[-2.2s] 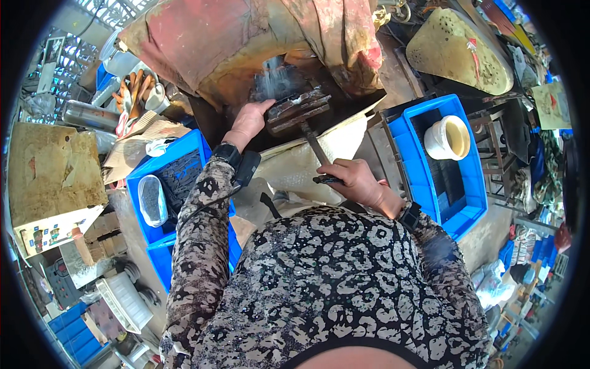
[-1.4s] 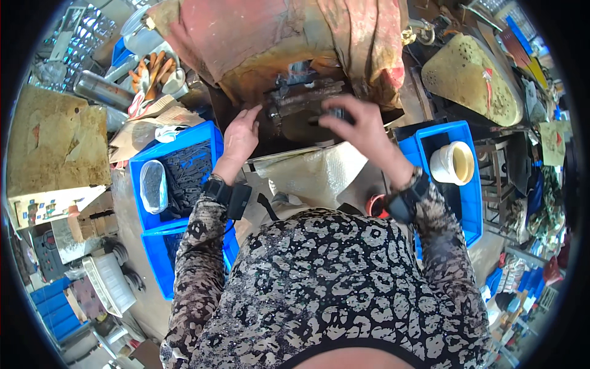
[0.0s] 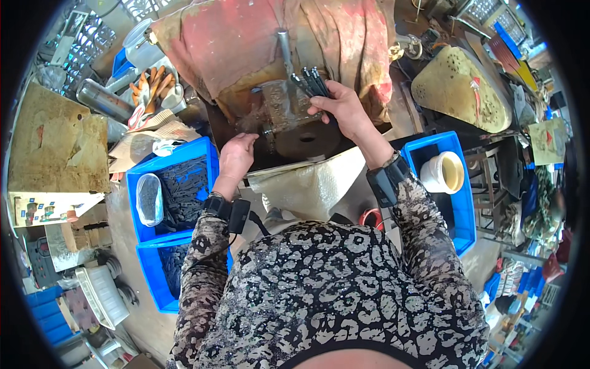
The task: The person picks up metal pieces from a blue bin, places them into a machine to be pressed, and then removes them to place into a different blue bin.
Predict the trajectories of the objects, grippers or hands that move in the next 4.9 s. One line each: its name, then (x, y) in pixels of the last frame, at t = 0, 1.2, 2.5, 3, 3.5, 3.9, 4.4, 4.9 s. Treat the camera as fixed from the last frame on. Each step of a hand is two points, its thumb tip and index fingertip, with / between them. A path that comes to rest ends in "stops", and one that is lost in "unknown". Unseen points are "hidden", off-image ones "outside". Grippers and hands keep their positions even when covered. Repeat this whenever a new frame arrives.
bunch of dark metal strips: (313, 85) (296, 146) (332, 96) (329, 109) (304, 110) (302, 123) (441, 206) (433, 245)
left hand: (253, 142)/(256, 136) (281, 133)/(283, 136) (254, 149)/(252, 149) (250, 154)/(248, 153) (263, 135)/(263, 135) (307, 111)/(313, 114) (333, 115)/(330, 104) (299, 125)/(294, 118)
right hand: (313, 99)/(311, 94) (299, 160)/(296, 152) (327, 111)/(326, 107) (328, 124)/(328, 123) (306, 129)/(305, 135) (301, 146)/(299, 137) (439, 214)/(437, 219) (436, 248)/(434, 251)

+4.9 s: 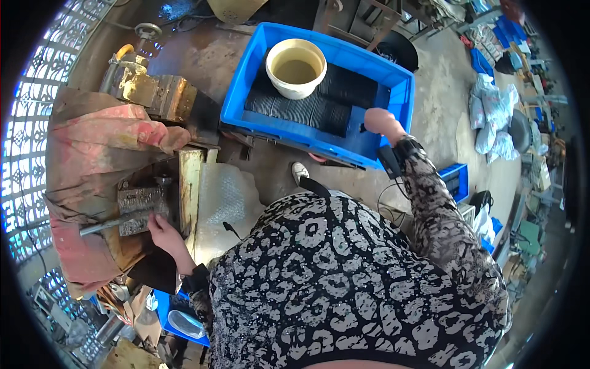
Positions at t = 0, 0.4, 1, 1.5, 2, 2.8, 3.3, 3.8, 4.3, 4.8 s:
bunch of dark metal strips: (365, 126) (299, 67) (385, 84) (386, 94) (387, 93) (388, 90) (388, 90) hidden hidden hidden
right hand: (371, 125)/(372, 128) (308, 65)/(310, 67) (383, 90)/(385, 93) (377, 99)/(380, 102) (378, 103)/(381, 101) (378, 101)/(381, 98) (378, 101)/(380, 102) (279, 15)/(275, 11) (84, 64)/(86, 47) (103, 11)/outside

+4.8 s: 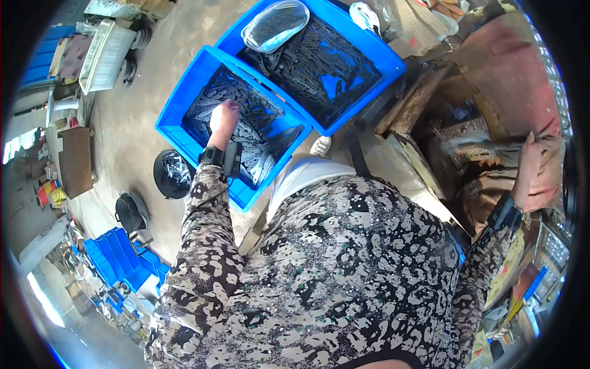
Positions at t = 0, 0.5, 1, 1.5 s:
left hand: (236, 108)/(236, 105) (250, 136)/(228, 136) (236, 141)/(223, 146) (218, 146)/(209, 141)
right hand: (529, 130)/(532, 147) (530, 143)/(533, 160) (527, 140)/(532, 155) (526, 141)/(529, 156)

